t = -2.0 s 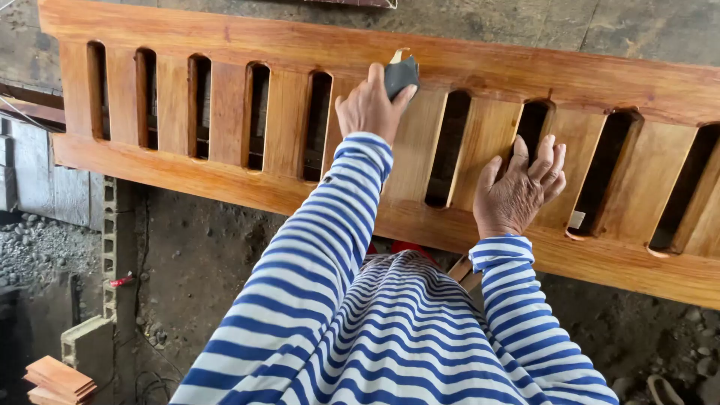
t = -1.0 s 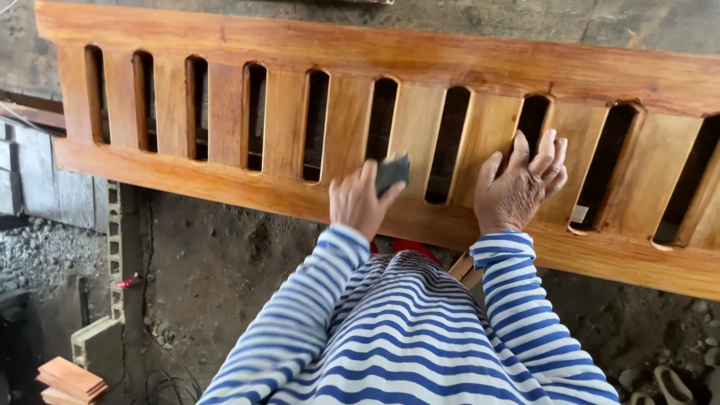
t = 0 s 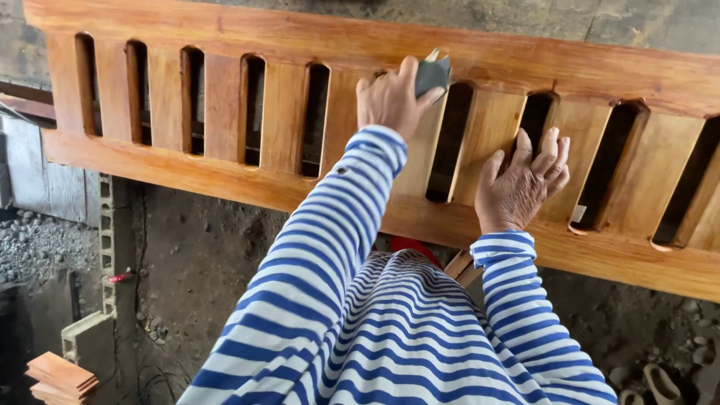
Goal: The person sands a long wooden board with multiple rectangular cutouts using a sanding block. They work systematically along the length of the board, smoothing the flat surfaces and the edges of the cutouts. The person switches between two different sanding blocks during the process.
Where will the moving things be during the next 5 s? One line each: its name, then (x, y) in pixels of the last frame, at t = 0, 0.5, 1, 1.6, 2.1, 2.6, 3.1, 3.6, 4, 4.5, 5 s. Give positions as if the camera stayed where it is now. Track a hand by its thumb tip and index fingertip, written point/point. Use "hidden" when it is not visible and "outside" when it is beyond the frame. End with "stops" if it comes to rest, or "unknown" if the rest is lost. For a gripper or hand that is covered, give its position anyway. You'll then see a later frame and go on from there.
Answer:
dark sandpaper-wrapped sanding block: (432, 75) (425, 152) (397, 150) (398, 100) (310, 175) (267, 178) (265, 164) (270, 161) (278, 162) (355, 151) (328, 154)
left hand: (442, 92)/(413, 76) (431, 168)/(407, 140) (409, 165)/(379, 140) (411, 116)/(377, 95) (331, 181)/(302, 180) (280, 173)/(263, 177) (274, 156)/(266, 163) (278, 149)/(271, 159) (293, 153)/(274, 160) (371, 150)/(348, 142) (344, 146)/(327, 150)
right hand: (498, 155)/(521, 133) (498, 155)/(523, 133) (498, 155)/(522, 131) (498, 155)/(521, 132) (481, 104)/(519, 61) (335, 221)/(333, 212) (395, 111)/(423, 69) (436, 121)/(462, 89) (327, 189)/(365, 157) (369, 196)/(400, 163) (381, 129)/(416, 90)

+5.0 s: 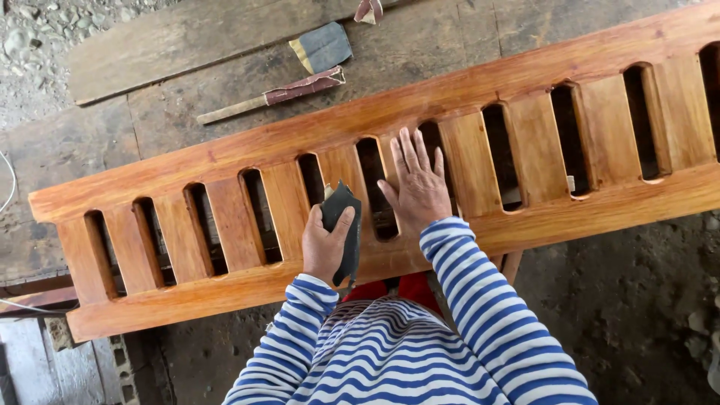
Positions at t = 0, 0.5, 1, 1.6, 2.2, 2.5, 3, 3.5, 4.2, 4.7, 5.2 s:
dark sandpaper-wrapped sanding block: (342, 223) (348, 220) (349, 228) (288, 230) (284, 233) (285, 232) (290, 234) (291, 233) (288, 233) stops
gray sandpaper with yellow edge: (321, 47) (321, 47) (321, 47) (321, 47) (313, 44) (324, 34) (345, 32) (391, 66) (399, 181) (406, 184) (393, 160)
left hand: (353, 210)/(339, 220) (359, 207)/(346, 219) (362, 215)/(346, 226) (285, 213)/(284, 224) (284, 218)/(282, 233) (286, 219)/(281, 231) (292, 220)/(285, 225) (293, 221)/(286, 226) (292, 221)/(280, 227) stops
right hand: (379, 184)/(393, 142) (398, 273)/(410, 234) (380, 207)/(396, 171) (394, 148)/(396, 142) (324, 53)/(351, 31) (338, 41)/(356, 31) (370, 31)/(375, 23) (428, 69)/(427, 71) (400, 202)/(390, 180) (404, 189)/(399, 184) (399, 171)/(389, 166)

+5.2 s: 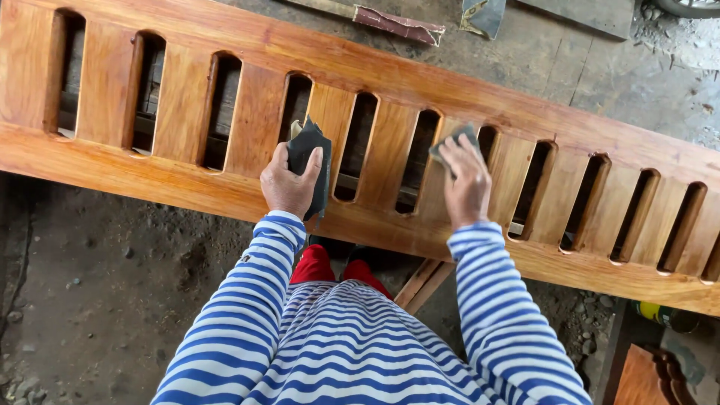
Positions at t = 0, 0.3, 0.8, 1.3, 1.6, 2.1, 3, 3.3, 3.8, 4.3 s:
gray sandpaper with yellow edge: (456, 146) (437, 193) (455, 140) (454, 143) (440, 174) (460, 130) (450, 141) (429, 203) (436, 189) (465, 125)
right hand: (444, 159)/(440, 149) (423, 215)/(425, 197) (439, 157)/(442, 139) (440, 162)/(444, 142) (421, 192)/(429, 170) (445, 147)/(452, 128) (433, 162)/(440, 141) (417, 224)/(424, 205) (422, 211)/(428, 191) (452, 142)/(458, 125)

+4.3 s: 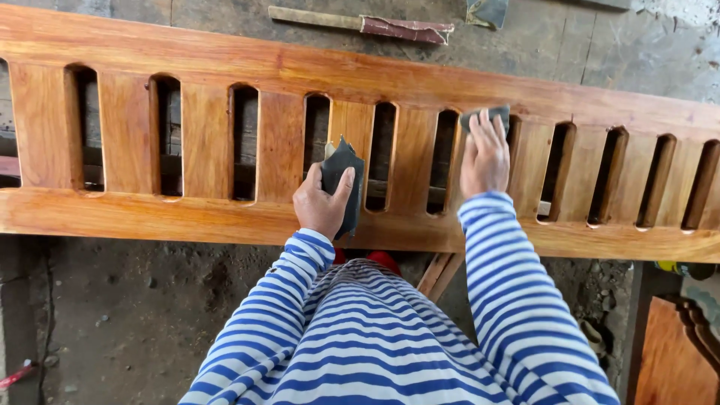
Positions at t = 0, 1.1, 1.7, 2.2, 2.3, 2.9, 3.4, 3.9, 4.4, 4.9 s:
gray sandpaper with yellow edge: (485, 120) (464, 186) (483, 120) (477, 142) (484, 117) (469, 180) (460, 211) (480, 123) (473, 157) (467, 217)
right hand: (469, 137)/(473, 118) (450, 205)/(450, 183) (465, 138)/(470, 118) (467, 160)/(464, 142) (474, 137)/(472, 118) (457, 198)/(457, 177) (443, 233)/(446, 211) (462, 145)/(466, 124) (460, 174)/(460, 155) (452, 238)/(454, 217)

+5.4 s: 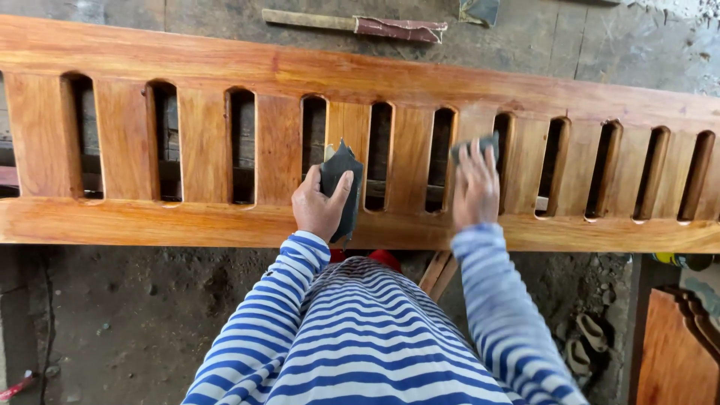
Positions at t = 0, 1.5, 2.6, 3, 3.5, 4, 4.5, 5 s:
gray sandpaper with yellow edge: (475, 149) (476, 132) (483, 141) (461, 180) (454, 199) (460, 127) (459, 177) (460, 207)
left hand: (349, 175)/(334, 178) (351, 176)/(336, 177) (350, 173)/(331, 177) (351, 172)/(332, 174) (352, 172)/(333, 172) (346, 167)/(326, 171) (341, 161)/(323, 174) (343, 162)/(323, 174)
right hand: (459, 167)/(462, 147) (457, 152)/(461, 132) (479, 154)/(483, 136) (463, 198)/(452, 178) (451, 203)/(441, 193) (459, 146)/(451, 134) (464, 194)/(453, 182) (456, 226)/(452, 212)

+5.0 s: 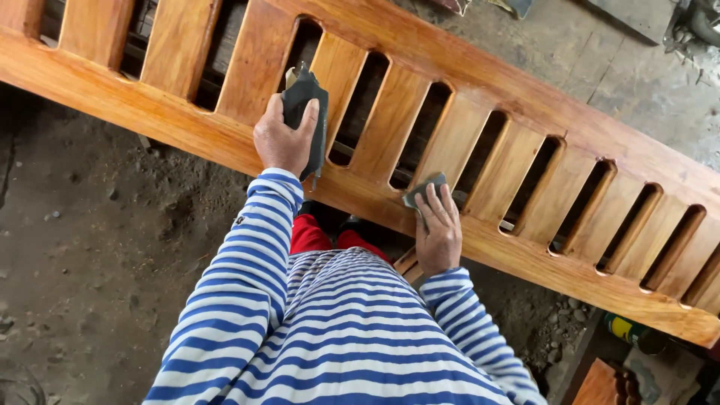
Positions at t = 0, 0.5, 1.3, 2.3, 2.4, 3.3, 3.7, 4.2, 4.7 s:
dark sandpaper-wrapped sanding block: (305, 110) (306, 110) (307, 112) (307, 112) (308, 112) (312, 116) (316, 117) stops
gray sandpaper with yellow edge: (425, 192) (450, 133) (441, 180) (465, 91) (499, 89) (552, 94) stops
left hand: (319, 102)/(295, 108) (320, 101)/(296, 108) (319, 101)/(297, 109) (321, 103)/(300, 109) (321, 104)/(300, 111) (325, 107)/(306, 114) (326, 109)/(307, 113) (331, 111)/(310, 116) (332, 113)/(313, 116)
right hand: (416, 211)/(416, 195) (440, 154)/(442, 135) (430, 201)/(433, 184) (463, 105)/(470, 92) (505, 90)/(518, 84) (415, 143)/(459, 116) (403, 179)/(448, 155) (394, 123)/(433, 109) (356, 137)/(389, 100)

